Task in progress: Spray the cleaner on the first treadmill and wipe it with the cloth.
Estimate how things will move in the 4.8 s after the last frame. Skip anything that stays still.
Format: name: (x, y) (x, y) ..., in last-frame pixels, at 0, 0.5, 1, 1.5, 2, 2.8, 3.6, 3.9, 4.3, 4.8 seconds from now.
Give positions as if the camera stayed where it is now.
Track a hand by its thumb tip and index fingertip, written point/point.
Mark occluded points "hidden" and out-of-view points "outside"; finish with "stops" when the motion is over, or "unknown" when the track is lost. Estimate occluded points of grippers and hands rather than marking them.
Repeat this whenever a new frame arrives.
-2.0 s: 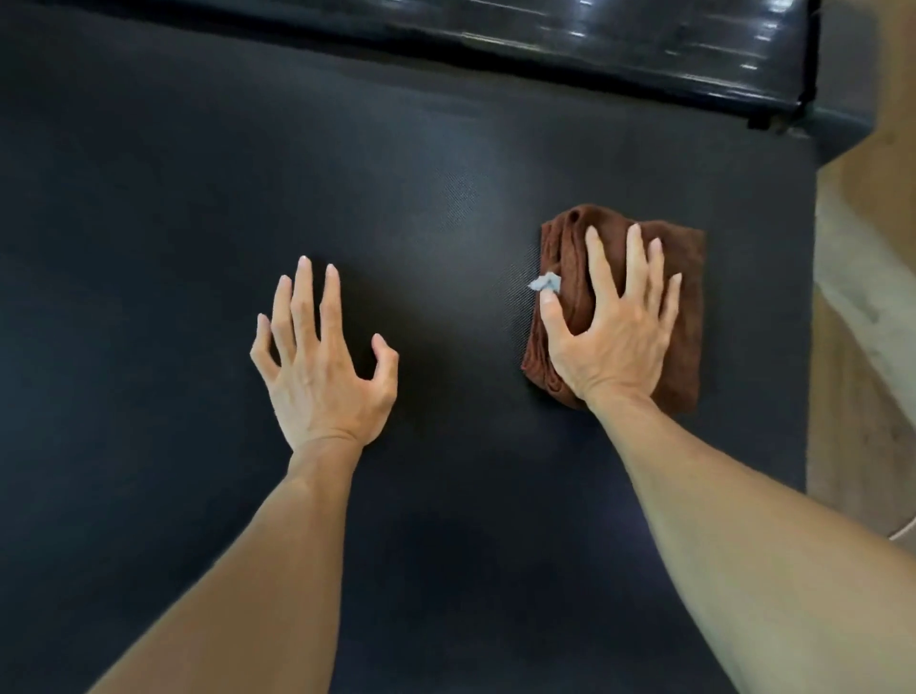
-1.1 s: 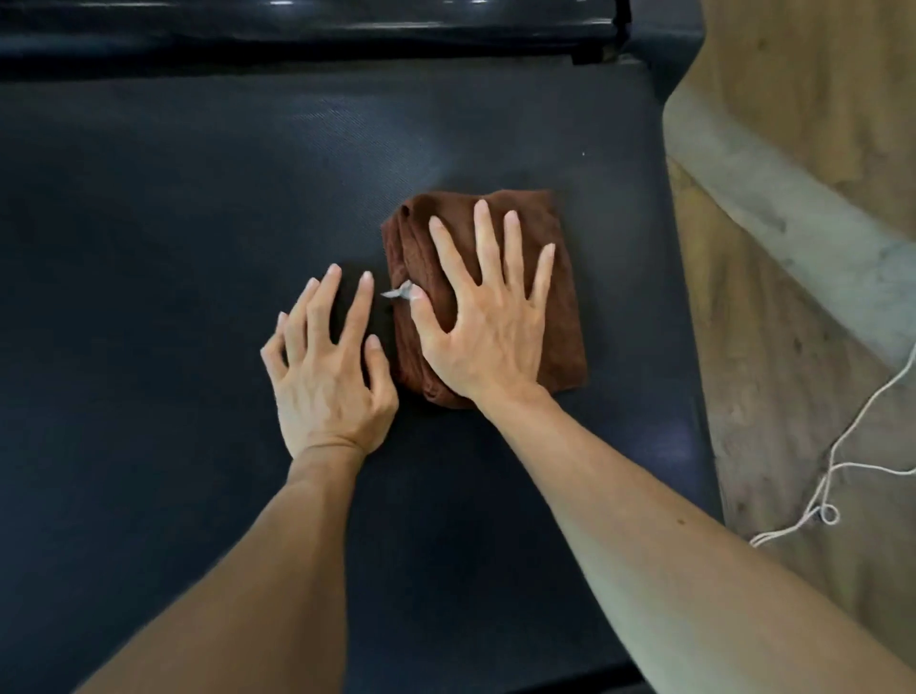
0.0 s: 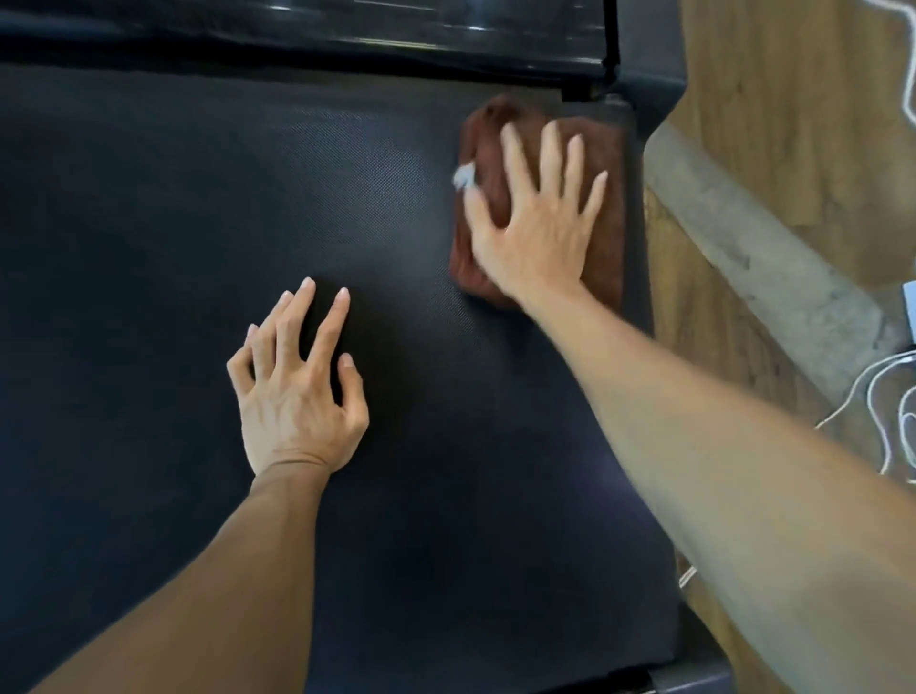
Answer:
brown cleaning cloth: (540, 205) (536, 189) (555, 193) (497, 279) (471, 354) (175, 356) (205, 576) (184, 667) hidden hidden
left hand: (340, 358)/(333, 297) (341, 359)/(332, 296) (339, 359)/(330, 295) (340, 357)/(331, 293) (338, 359)/(316, 292) outside outside outside unknown
right hand: (475, 195)/(513, 136) (473, 176)/(519, 120) (496, 171)/(543, 122) (436, 268)/(465, 207) (411, 349)/(434, 283) (75, 383)/(88, 293) (135, 605)/(151, 528) (122, 671)/(132, 613) unknown

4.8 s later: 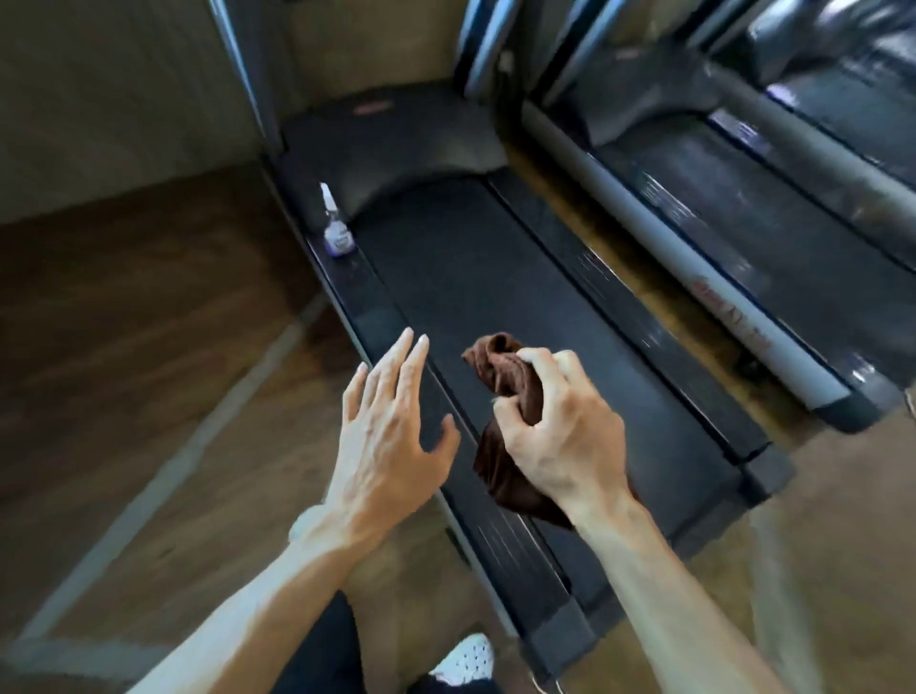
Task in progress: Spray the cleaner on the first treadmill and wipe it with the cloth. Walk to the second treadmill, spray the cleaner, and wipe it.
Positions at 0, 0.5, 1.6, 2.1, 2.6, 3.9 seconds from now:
brown cleaning cloth: (518, 422) outside outside outside outside (253, 162)
left hand: (448, 419)/(420, 338) outside unknown
right hand: (502, 397)/(515, 360) outside unknown

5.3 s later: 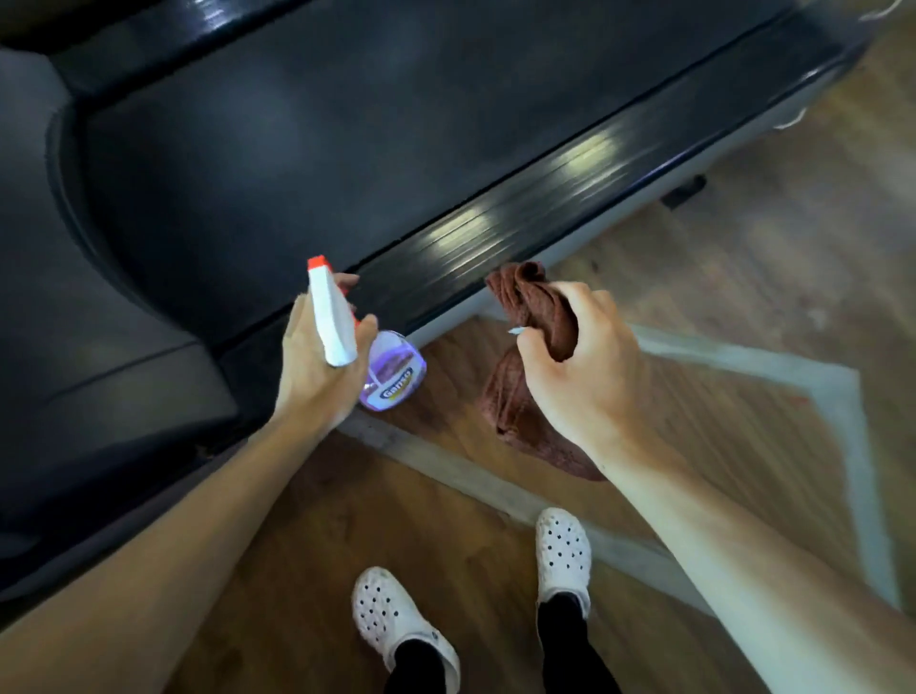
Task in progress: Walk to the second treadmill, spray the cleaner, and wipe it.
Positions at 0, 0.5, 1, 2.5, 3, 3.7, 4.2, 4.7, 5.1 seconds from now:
brown cleaning cloth: (532, 365) outside hidden hidden outside outside outside outside outside
purple spray cleaner bottle: (369, 348) outside hidden hidden outside outside outside outside outside

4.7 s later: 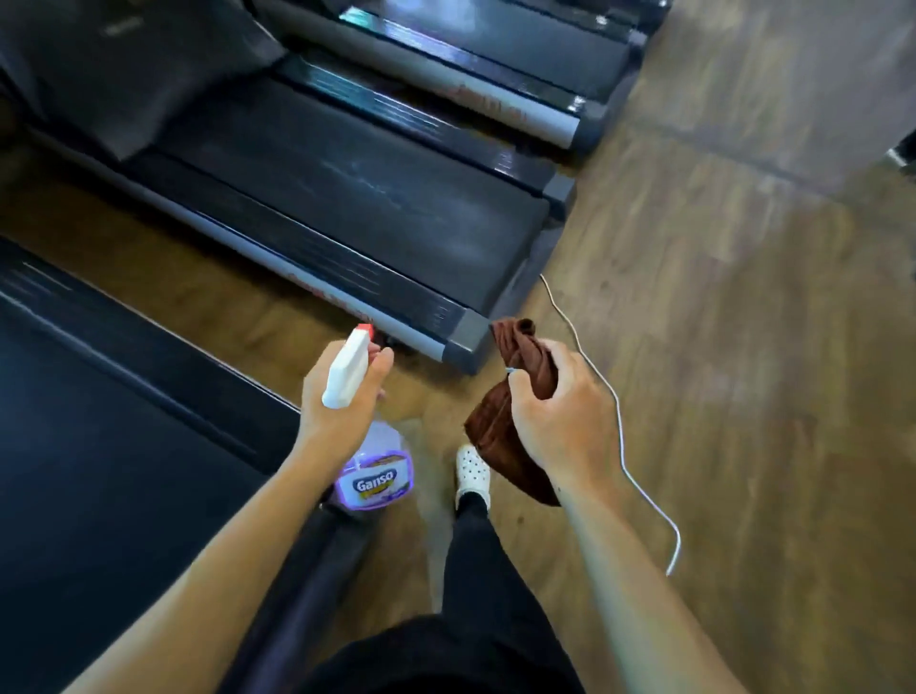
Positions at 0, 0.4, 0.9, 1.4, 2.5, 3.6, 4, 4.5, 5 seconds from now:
brown cleaning cloth: (512, 408) (485, 197) (453, 105) (428, 111) (384, 187) (241, 158) (187, 131) (162, 133) (165, 138)
purple spray cleaner bottle: (366, 436) (367, 247) (353, 141) (346, 109) (340, 202) (175, 146) (137, 134) (123, 133) (119, 135)
left hand: (388, 352)/(380, 353) (366, 157)/(361, 163) (364, 68)/(358, 74) (372, 57)/(366, 55) (364, 164)/(362, 165) (178, 109)/(181, 113) (134, 96)/(131, 93) (123, 109)/(108, 100) (121, 116)/(94, 96)
right hand: (517, 367)/(525, 345) (481, 161)/(488, 150) (454, 75)/(466, 74) (434, 89)/(447, 94) (393, 174)/(404, 179) (241, 142)/(250, 141) (183, 113)/(191, 113) (155, 116)/(162, 113) (159, 121)/(165, 119)

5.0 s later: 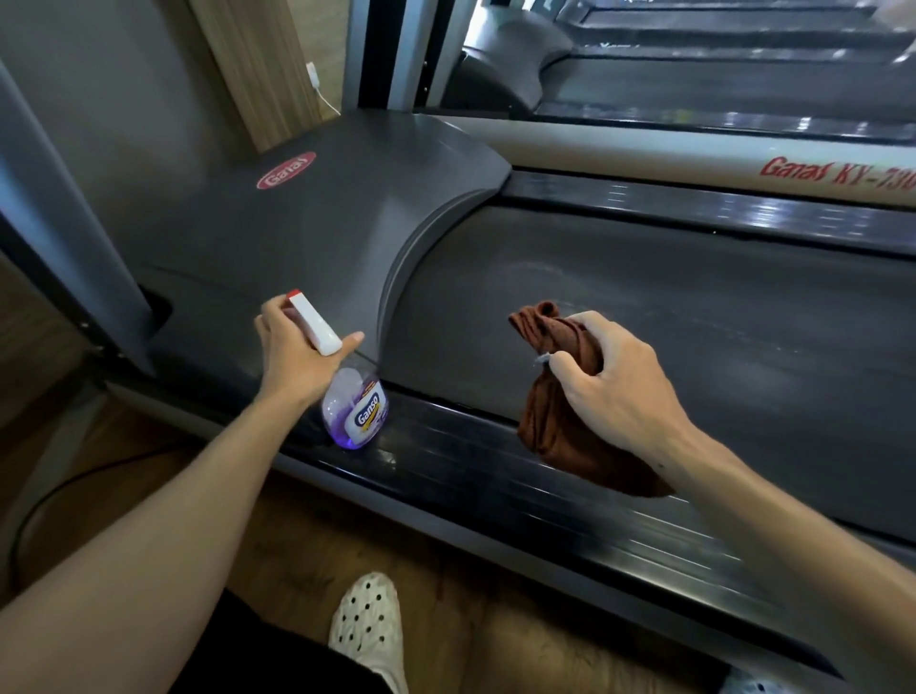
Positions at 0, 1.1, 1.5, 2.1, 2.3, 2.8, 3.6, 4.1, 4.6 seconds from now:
brown cleaning cloth: (568, 398) (739, 308) (651, 388) (647, 394) (648, 395) (646, 396) (632, 391) (628, 387) (662, 383)
purple spray cleaner bottle: (343, 384) (393, 389) stops
left hand: (361, 340)/(293, 302) (703, 346)/(699, 336) (601, 399)/(583, 388) (533, 407)/(517, 362) (532, 407)/(519, 363) stops
right hand: (550, 348)/(552, 334) (740, 279)/(788, 236) (643, 382)/(656, 359) (610, 376)/(618, 348) (609, 374)/(619, 349) (595, 377)/(627, 350) (582, 385)/(603, 344) (583, 376)/(614, 347) (615, 366)/(653, 344)

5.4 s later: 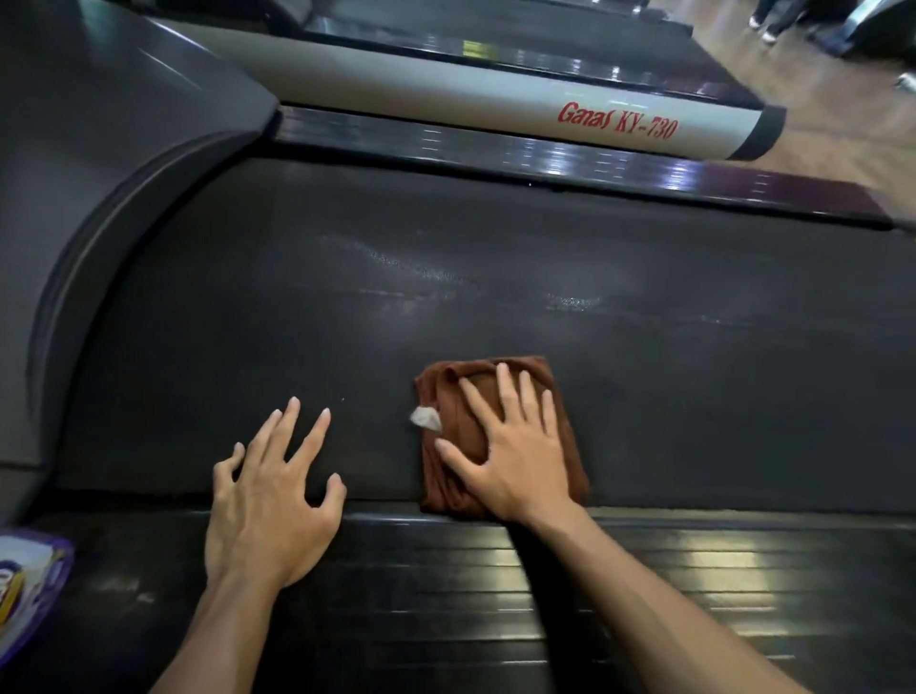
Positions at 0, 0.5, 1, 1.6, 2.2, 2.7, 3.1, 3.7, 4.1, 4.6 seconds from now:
brown cleaning cloth: (498, 436) (473, 406) (495, 382) (486, 385) (473, 371) (502, 365) (487, 428) (469, 424) (464, 334) (508, 379)
right hand: (445, 439)/(468, 378) (414, 411)/(436, 354) (438, 380)/(468, 332) (435, 382)/(460, 336) (421, 367)/(451, 325) (453, 355)/(492, 320) (437, 436)/(451, 374) (417, 428)/(435, 366) (416, 330)/(442, 295) (456, 366)/(491, 329)

